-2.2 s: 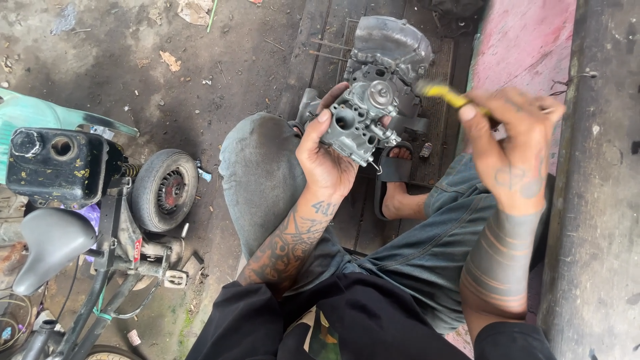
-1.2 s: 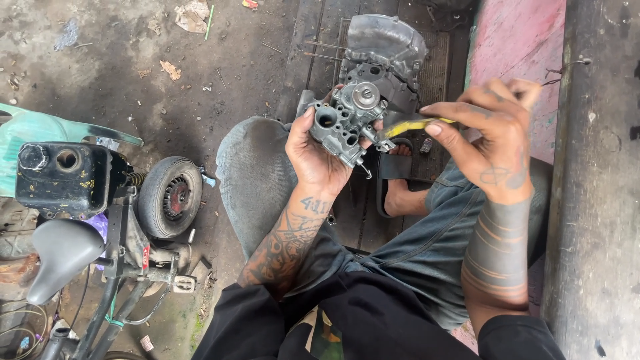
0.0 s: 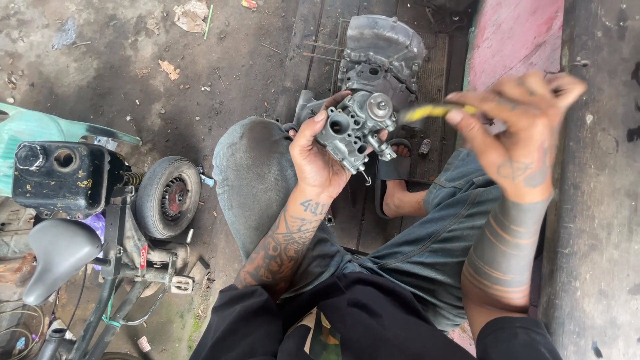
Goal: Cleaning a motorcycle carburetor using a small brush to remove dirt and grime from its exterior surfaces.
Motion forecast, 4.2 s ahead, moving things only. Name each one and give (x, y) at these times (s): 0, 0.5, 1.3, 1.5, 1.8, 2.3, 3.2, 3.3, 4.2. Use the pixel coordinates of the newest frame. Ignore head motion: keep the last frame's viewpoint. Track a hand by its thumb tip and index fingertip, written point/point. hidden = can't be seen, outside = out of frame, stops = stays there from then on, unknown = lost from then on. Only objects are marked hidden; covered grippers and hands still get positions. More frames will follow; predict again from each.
grey metal carburetor: (358, 129) (355, 130) (359, 135) (359, 134) (362, 136) (358, 135) (378, 157) (374, 155) (375, 153)
small yellow-handled brush: (445, 110) (461, 96) (427, 133) (434, 127) (430, 132) (435, 137) (421, 131) (441, 115) (443, 115)
left hand: (323, 116)/(348, 93) (318, 112)/(353, 91) (324, 112)/(358, 93) (325, 110)/(359, 94) (327, 112)/(359, 95) (319, 104)/(361, 94) (352, 128)/(380, 104) (353, 126)/(378, 103) (350, 124)/(377, 103)
right hand: (441, 110)/(446, 95) (465, 97)/(472, 89) (431, 135)/(429, 123) (434, 127)/(435, 117) (432, 135)/(431, 123) (437, 142)/(431, 130) (421, 136)/(418, 120) (442, 115)/(447, 101) (441, 114)/(448, 103)

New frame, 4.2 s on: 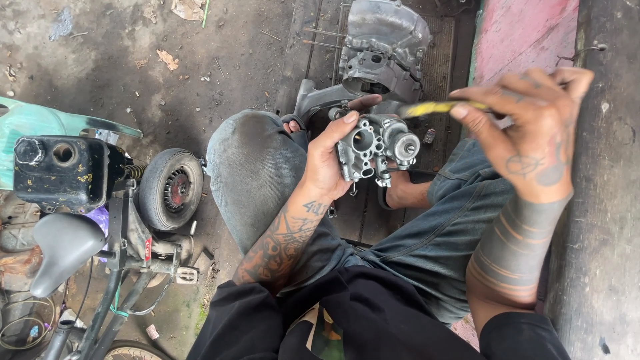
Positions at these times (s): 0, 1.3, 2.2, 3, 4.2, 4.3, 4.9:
grey metal carburetor: (377, 147) (343, 119) (339, 113) (329, 110) (333, 113) stops
small yellow-handled brush: (448, 107) (394, 121) (375, 140) (360, 135) (370, 122) (363, 132) (358, 129)
left hand: (351, 117)/(379, 95) (309, 96)/(332, 87) (300, 92)/(323, 86) (305, 100)/(310, 93) (305, 103)/(321, 92) (310, 102)/(327, 93) (304, 100)/(330, 94)
right hand: (446, 106)/(454, 94) (416, 140)/(399, 109) (402, 155)/(382, 128) (389, 148)/(368, 122) (398, 134)/(379, 109) (391, 144)/(371, 120) (383, 145)/(367, 122)

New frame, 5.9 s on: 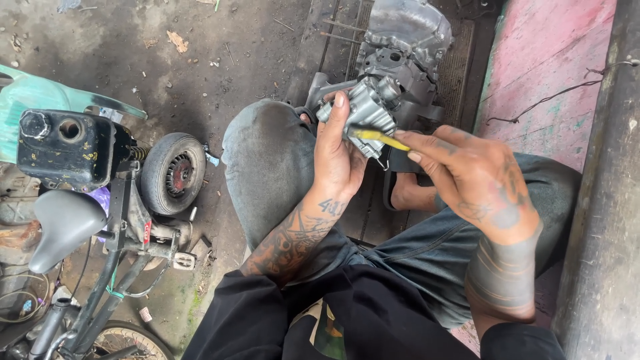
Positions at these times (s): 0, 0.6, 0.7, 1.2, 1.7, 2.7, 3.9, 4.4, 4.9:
small yellow-handled brush: (391, 142) (399, 132) (392, 149) (427, 139) (430, 123) (395, 150) (530, 121) (473, 147) (376, 153)
left hand: (337, 101)/(355, 94) (338, 103)/(354, 93) (335, 99)/(354, 91) (318, 92)/(357, 87) (318, 91)/(353, 83) (312, 99)/(343, 89) (309, 89)/(348, 85) (309, 90)/(362, 81) (307, 111)/(339, 81)
right hand: (423, 156)/(403, 132) (427, 146)/(417, 123) (417, 162)/(402, 144) (449, 151)/(437, 128) (446, 130)/(441, 110) (423, 168)/(411, 142) (537, 133)/(554, 113) (485, 153)/(493, 135) (417, 175)/(389, 141)

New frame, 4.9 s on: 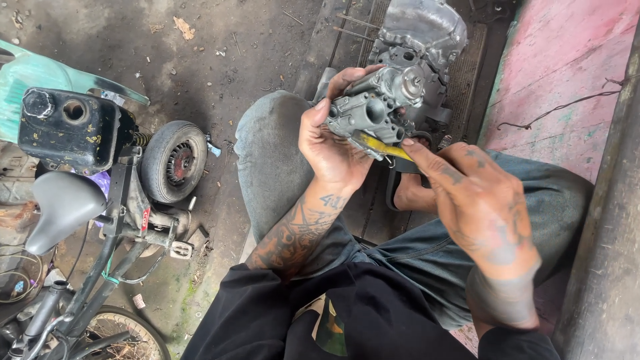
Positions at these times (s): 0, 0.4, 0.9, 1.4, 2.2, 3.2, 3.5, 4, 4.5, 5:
small yellow-handled brush: (394, 151) (384, 139) (389, 139) (390, 136) (401, 151) (462, 189) (379, 155) (385, 154) (386, 154) (518, 157)
right hand: (434, 176)/(409, 140) (414, 164)/(397, 131) (412, 156)/(405, 136) (414, 154)/(407, 131) (429, 172)/(419, 144) (493, 211)/(482, 182) (420, 187)/(398, 153) (416, 186)/(404, 151) (420, 185)/(401, 150) (539, 179)/(538, 147)

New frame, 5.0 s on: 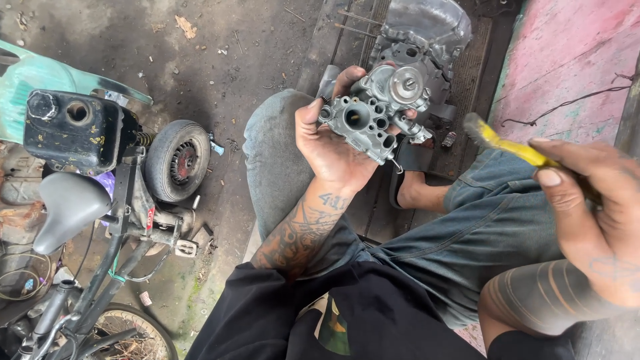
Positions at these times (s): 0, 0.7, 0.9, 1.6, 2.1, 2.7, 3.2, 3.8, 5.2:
grey metal carburetor: (378, 111) (401, 130) (405, 135) (410, 149) (412, 152) (404, 137) (363, 119) (372, 109) (357, 119)
small yellow-handled brush: (522, 151) (470, 147) (492, 151) (477, 153) (522, 118) (520, 93) (496, 106) (438, 112) (464, 100)
left hand: (318, 103)/(357, 73) (354, 121)/(402, 98) (369, 131)/(413, 101) (386, 158)/(432, 84) (400, 178)/(420, 80) (406, 159)/(372, 61) (355, 143)/(305, 51) (315, 96)/(366, 64) (318, 94)/(364, 75)
right hand: (544, 174)/(542, 141) (504, 153)/(496, 133) (525, 164)/(514, 138) (493, 151)/(488, 141) (543, 126)/(546, 98) (537, 107)/(538, 85) (516, 120)/(518, 98) (450, 118)/(454, 98) (476, 110)/(481, 89)

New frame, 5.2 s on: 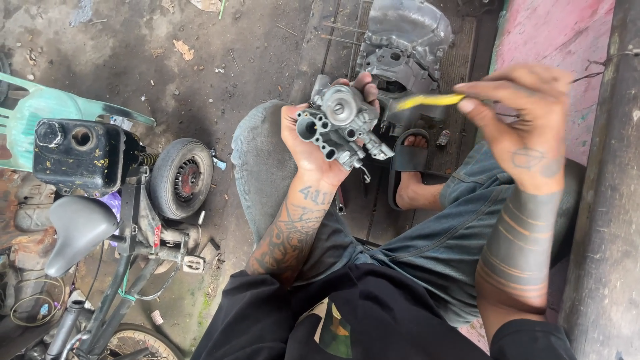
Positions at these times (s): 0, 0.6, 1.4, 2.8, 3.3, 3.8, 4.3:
small yellow-handled brush: (442, 99) (440, 102) (428, 111) (444, 95) (414, 116) (411, 126) (430, 105)
left hand: (303, 103)/(343, 82) (316, 104)/(358, 78) (310, 109)/(356, 75) (295, 109)/(342, 73) (303, 112)/(348, 78) (301, 108)/(355, 81) (301, 105)/(337, 75)
right hand: (455, 108)/(457, 88) (449, 109)/(454, 89) (442, 118)/(443, 100) (456, 103)/(454, 87) (428, 120)/(423, 105) (427, 129)/(421, 114) (442, 114)/(442, 92)

